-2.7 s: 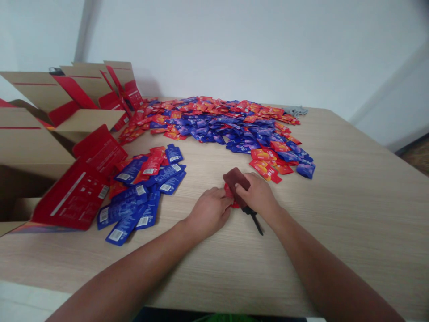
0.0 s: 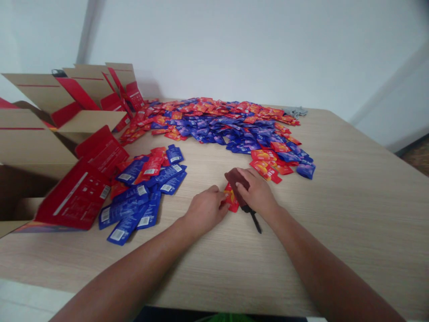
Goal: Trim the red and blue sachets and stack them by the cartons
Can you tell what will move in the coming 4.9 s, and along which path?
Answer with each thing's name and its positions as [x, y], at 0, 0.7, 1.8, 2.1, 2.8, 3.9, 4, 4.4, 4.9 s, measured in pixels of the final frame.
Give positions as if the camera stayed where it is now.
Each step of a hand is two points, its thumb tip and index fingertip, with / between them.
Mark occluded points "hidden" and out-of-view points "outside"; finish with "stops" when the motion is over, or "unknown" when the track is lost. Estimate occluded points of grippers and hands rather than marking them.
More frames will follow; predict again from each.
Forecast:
maroon hand tool with black tip: [241, 191] [243, 192] [247, 191] [242, 204] [241, 204] [241, 200] [243, 196] [243, 195] [244, 191]
right hand: [239, 184]/[235, 170] [241, 183]/[236, 170] [245, 184]/[236, 172] [239, 199]/[223, 188] [239, 200]/[225, 188] [239, 195]/[228, 182] [242, 189]/[232, 178] [241, 190]/[232, 177] [243, 186]/[236, 176]

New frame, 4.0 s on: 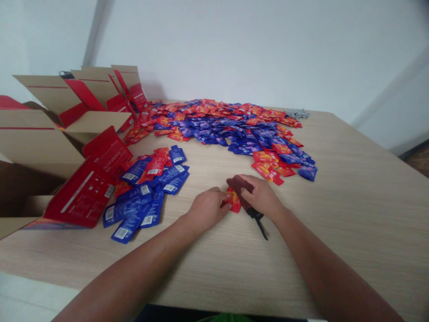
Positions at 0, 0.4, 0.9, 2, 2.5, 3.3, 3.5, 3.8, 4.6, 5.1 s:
maroon hand tool with black tip: [245, 197] [245, 196] [246, 192] [245, 197] [246, 191] [247, 188] [241, 199] [245, 195] [251, 186] [251, 187]
red sachet: [234, 199] [234, 199] [235, 197] [229, 193] [232, 192] [233, 190] [233, 192] [233, 195] [234, 195] [204, 161]
left hand: [227, 204]/[226, 207] [227, 204]/[225, 207] [228, 205]/[225, 208] [231, 207]/[231, 206] [226, 199]/[229, 199] [228, 202]/[231, 204] [231, 204]/[232, 208] [230, 203]/[233, 205] [225, 204]/[234, 196] [202, 170]/[202, 166]
right hand: [244, 190]/[234, 179] [243, 191]/[234, 178] [245, 187]/[238, 177] [243, 190]/[235, 182] [246, 184]/[241, 171] [249, 181]/[245, 169] [240, 191]/[233, 178] [244, 188]/[237, 178] [252, 182]/[248, 170] [251, 182]/[247, 171]

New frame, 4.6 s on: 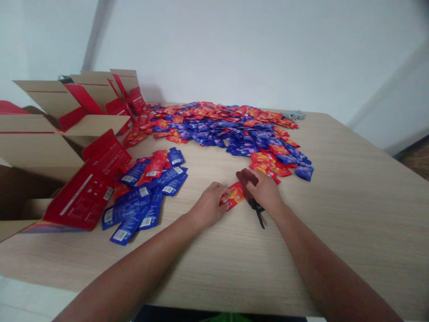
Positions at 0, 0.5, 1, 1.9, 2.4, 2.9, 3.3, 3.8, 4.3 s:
red sachet: [232, 196] [202, 163] [157, 168] stops
blue sachet: hidden hidden hidden hidden hidden [223, 145] [221, 161] [231, 195] [230, 198]
left hand: [223, 205]/[231, 197] [200, 172]/[200, 167] [135, 158]/[132, 149] [218, 159]/[221, 152] [220, 144]/[223, 143] [221, 145]/[222, 146] [219, 164]/[217, 163] [221, 201]/[228, 204] [223, 206]/[228, 197]

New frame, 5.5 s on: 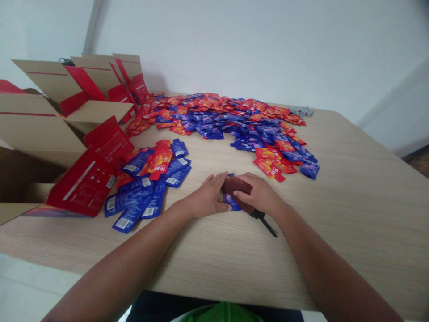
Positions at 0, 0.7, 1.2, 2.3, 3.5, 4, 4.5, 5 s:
blue sachet: [232, 196] [232, 195] [232, 194] [230, 186] [231, 194] stops
right hand: [236, 193]/[233, 182] [238, 198]/[229, 190] [236, 200]/[229, 191] [235, 205]/[229, 198] [237, 199]/[233, 194] [237, 195]/[234, 189] [240, 195]/[237, 190] [243, 197]/[242, 195]

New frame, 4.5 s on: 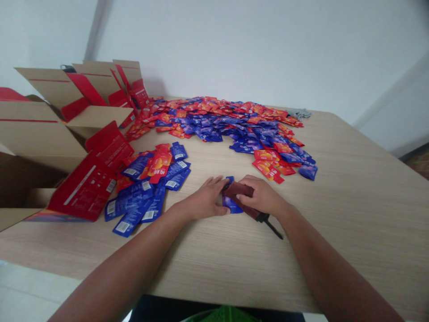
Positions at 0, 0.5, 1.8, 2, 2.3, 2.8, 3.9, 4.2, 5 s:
right hand: [240, 198]/[236, 192] [242, 199]/[241, 197] [234, 203]/[230, 195] [235, 193]/[234, 184] [236, 191]/[235, 183] [233, 204]/[231, 198] [233, 200]/[232, 194] [238, 188]/[239, 184] [239, 185]/[241, 182]

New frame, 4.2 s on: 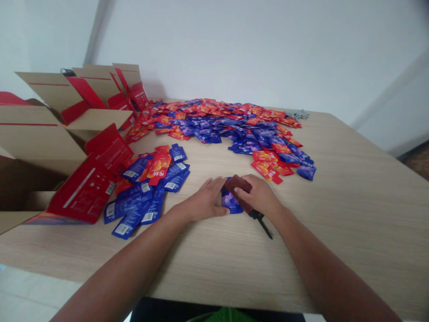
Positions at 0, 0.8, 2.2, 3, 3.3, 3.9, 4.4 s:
maroon hand tool with black tip: [243, 196] [244, 193] [241, 197] [239, 204] [239, 202] [239, 203] [243, 196]
blue sachet: [231, 199] [230, 195] [230, 202] [226, 195] [226, 198] [228, 189] [227, 197]
left hand: [228, 213]/[230, 180] [231, 210]/[232, 175] [237, 212]/[244, 195] [232, 215]/[227, 171] [232, 217]/[229, 174] stops
right hand: [237, 189]/[238, 185] [238, 186]/[240, 183] [238, 189]/[237, 183] [233, 202]/[232, 197] [233, 198]/[233, 193] [232, 201]/[232, 196] [237, 190]/[238, 187]

